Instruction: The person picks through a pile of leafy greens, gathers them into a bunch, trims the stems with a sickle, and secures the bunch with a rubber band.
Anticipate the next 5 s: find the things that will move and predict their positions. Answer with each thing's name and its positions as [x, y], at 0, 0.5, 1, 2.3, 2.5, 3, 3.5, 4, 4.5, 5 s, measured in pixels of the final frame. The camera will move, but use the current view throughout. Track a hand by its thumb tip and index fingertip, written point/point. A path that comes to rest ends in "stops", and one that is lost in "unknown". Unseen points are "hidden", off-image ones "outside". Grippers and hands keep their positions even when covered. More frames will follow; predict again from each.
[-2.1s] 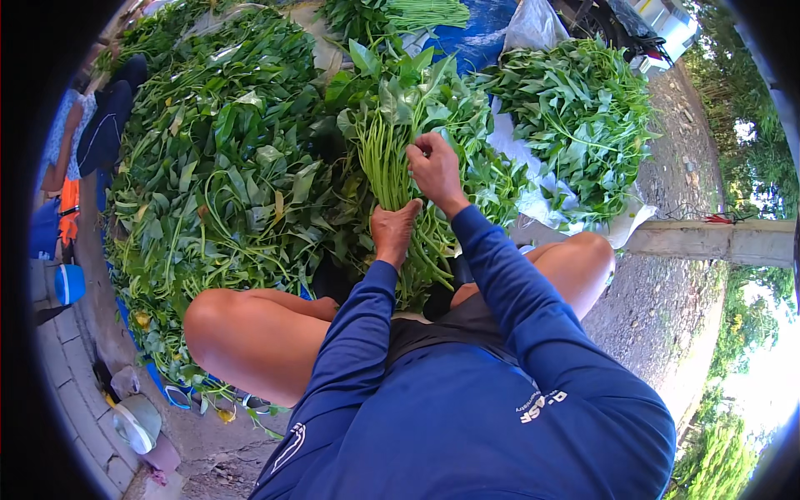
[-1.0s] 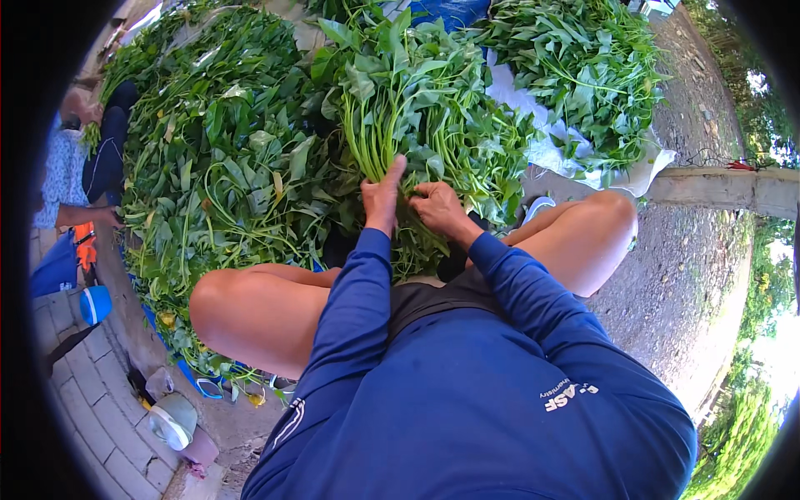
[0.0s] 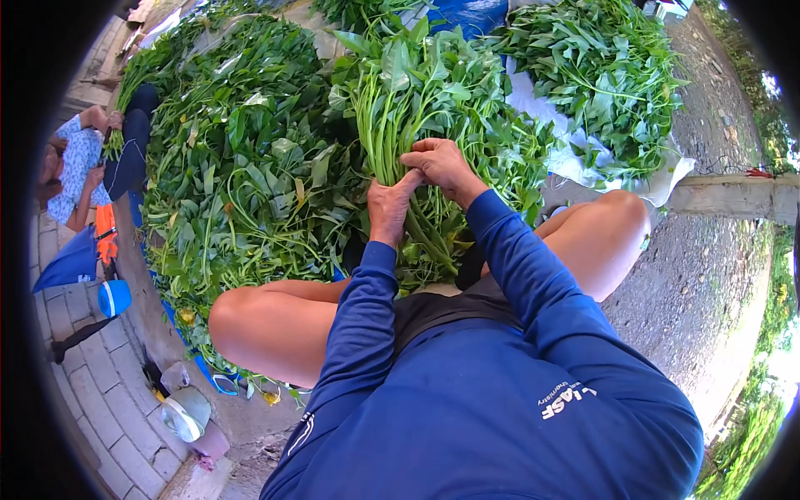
bunch of leafy greens: [388, 135] [294, 138] [220, 165] [235, 159] [239, 153] [307, 127] [386, 147] [391, 152] [282, 157] [301, 154]
leafy green stalk: hidden hidden hidden [408, 150] [412, 122] [472, 60] hidden hidden hidden hidden
left hand: [419, 170]/[410, 160] [342, 169]/[346, 169] [266, 184]/[264, 182] [276, 176]/[267, 171] [277, 176]/[269, 171] [348, 155]/[340, 147] [409, 171]/[420, 172] [411, 189]/[415, 192] [325, 164]/[328, 165] [332, 171]/[334, 171]
right hand: [403, 157]/[407, 153] [353, 203]/[358, 174] [407, 185]/[410, 191] [403, 188]/[405, 190] [426, 162]/[426, 159] [497, 132]/[500, 114] [424, 188]/[421, 179] [379, 102]/[380, 105] [454, 168]/[458, 166] [439, 182]/[440, 182]

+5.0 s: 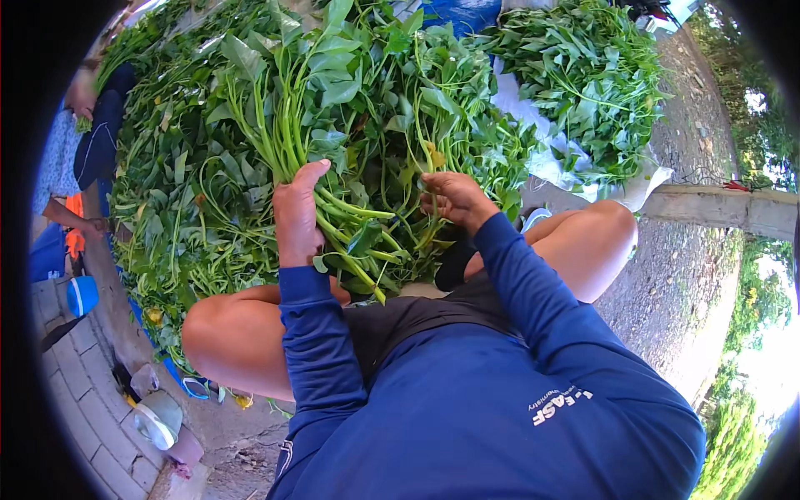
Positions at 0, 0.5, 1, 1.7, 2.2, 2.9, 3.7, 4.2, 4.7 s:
bunch of leafy greens: [285, 140] [294, 130] [297, 129] [362, 126] [372, 151] [297, 119] [195, 141] [225, 140] [305, 114]
leafy green stalk: [419, 144] [472, 110] [464, 86] [403, 115] hidden hidden hidden hidden hidden
leafy green stalk: hidden hidden hidden hidden hidden hidden [382, 154] [374, 140] [460, 63]
left hand: [318, 160]/[319, 160] [331, 153]/[334, 151] [334, 153]/[337, 151] [395, 148]/[407, 151] [402, 182]/[402, 182] [330, 150]/[336, 150] [239, 152]/[240, 153] [259, 152]/[257, 151] [335, 135]/[335, 133]
right hand: [423, 178]/[424, 178] [514, 146]/[499, 150] [524, 152]/[517, 149] [449, 165]/[450, 165] [414, 204]/[424, 213] [396, 204]/[401, 211] [384, 203]/[380, 206] [395, 177]/[392, 176] [494, 134]/[483, 124]

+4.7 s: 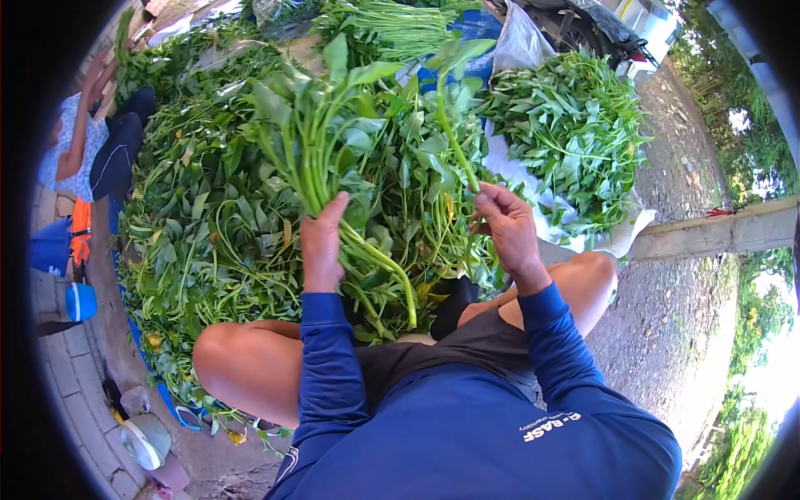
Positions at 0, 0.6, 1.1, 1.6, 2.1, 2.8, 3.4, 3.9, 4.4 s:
bunch of leafy greens: [316, 172] [359, 189] [239, 186] [278, 154] [264, 175] [323, 168] [379, 209] [375, 209] [377, 197]
leafy green stalk: hidden hidden hidden [395, 147] [412, 148] [478, 124] [408, 231] hidden hidden
left hand: [342, 194]/[341, 192] [383, 215]/[382, 211] [279, 203]/[267, 198] [295, 192]/[282, 185] [300, 199]/[287, 190] [350, 196]/[344, 187] [398, 227]/[403, 228] [400, 244]/[397, 241] [403, 240]/[397, 233]
right hand: [479, 194]/[470, 186] [391, 235]/[391, 238] [380, 223]/[375, 223] [361, 189]/[365, 187] [449, 188]/[439, 183] [510, 208]/[499, 191] [431, 256]/[426, 262] [403, 231]/[404, 226] [403, 194]/[408, 196]

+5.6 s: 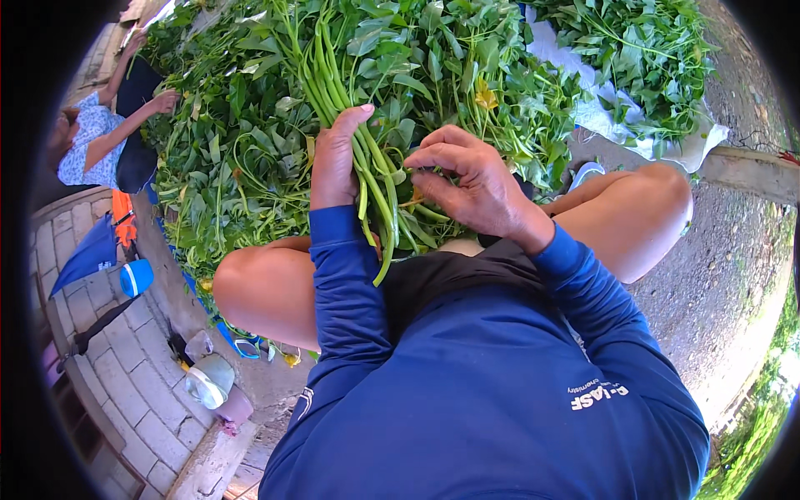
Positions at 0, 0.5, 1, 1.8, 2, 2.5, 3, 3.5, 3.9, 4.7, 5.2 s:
bunch of leafy greens: [328, 85] [331, 89] [317, 94] [238, 119] [249, 117] [261, 104] [318, 88] [370, 91] [381, 83] [376, 86] [367, 87]
leafy green stalk: hidden hidden hidden [404, 93] [407, 86] [438, 61] [487, 41] [492, 70] [506, 61] hidden hidden
leafy green stalk: hidden hidden hidden hidden hidden hidden hidden hidden hidden [490, 43] outside
left hand: [366, 106]/[368, 107] [367, 112]/[371, 113] [353, 112]/[352, 116] [286, 128]/[286, 133] [291, 131]/[289, 132] [308, 122]/[306, 120] [364, 116]/[361, 112] [411, 126]/[411, 127] [415, 127]/[414, 127] [410, 126]/[404, 125] [401, 124]/[393, 124]
right hand: [420, 179]/[411, 166] [398, 146]/[396, 133] [440, 224]/[440, 218] [401, 117]/[408, 117] [397, 112]/[405, 115] [453, 97]/[455, 97] [526, 124]/[521, 93] [504, 107]/[509, 93] [512, 99]/[521, 85] [521, 99]/[513, 86] [481, 48]/[484, 44]

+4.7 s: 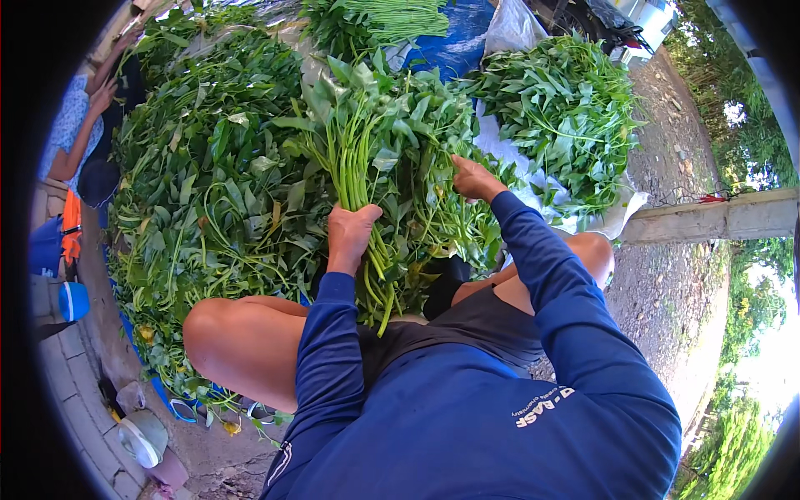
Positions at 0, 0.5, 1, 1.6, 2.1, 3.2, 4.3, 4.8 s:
bunch of leafy greens: [350, 165] [342, 165] [340, 157] [354, 148] [354, 154] [323, 146] [372, 167] [369, 186]
leafy green stalk: [444, 135] [445, 87] [455, 88] [450, 96] hidden hidden hidden hidden
leafy green stalk: hidden hidden hidden hidden hidden [409, 75] [478, 99] [388, 174]
left hand: [374, 206]/[368, 205] [367, 204]/[358, 202] [368, 198]/[360, 194] [385, 186]/[363, 188] [390, 199]/[389, 183] [358, 192]/[343, 188] [399, 196]/[398, 194] [390, 207]/[391, 209]
right hand: [465, 187]/[458, 176] [445, 143]/[446, 138] [455, 138]/[458, 131] [460, 138]/[461, 127] [369, 168]/[365, 159] [414, 96]/[410, 94] [483, 142]/[485, 134] [401, 226]/[399, 227]

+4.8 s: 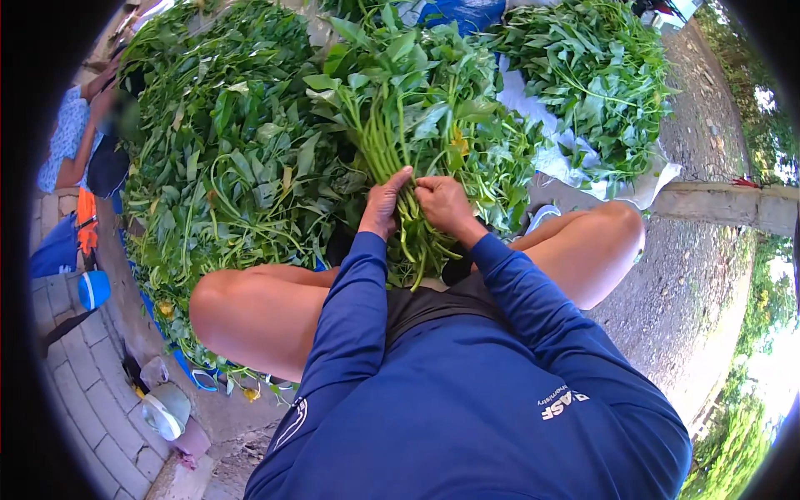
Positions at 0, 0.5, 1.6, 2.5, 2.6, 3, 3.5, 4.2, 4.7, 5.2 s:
bunch of leafy greens: [382, 144] [316, 126] [343, 122] [250, 137] [248, 140] [269, 133] [276, 129] [325, 125] [355, 127] [383, 152]
leafy green stalk: hidden [432, 123] [477, 54] hidden hidden hidden hidden hidden hidden hidden
leafy green stalk: hidden hidden hidden hidden hidden [412, 169] [402, 151] [446, 120] [491, 65] [410, 150]
left hand: [406, 166]/[408, 167] [354, 158]/[345, 152] [383, 152]/[374, 150] [291, 155]/[274, 147] [287, 157]/[269, 148] [305, 149]/[292, 142] [310, 149]/[299, 143] [355, 155]/[341, 152] [380, 165]/[368, 163] [411, 176]/[411, 178]
right hand: [418, 186]/[416, 187] [436, 154]/[437, 156] [468, 138]/[472, 119] [408, 178]/[409, 180] [413, 187]/[420, 191] [413, 191]/[410, 196] [397, 187]/[396, 183] [468, 143]/[463, 138] [486, 109]/[490, 104] [419, 184]/[420, 185]

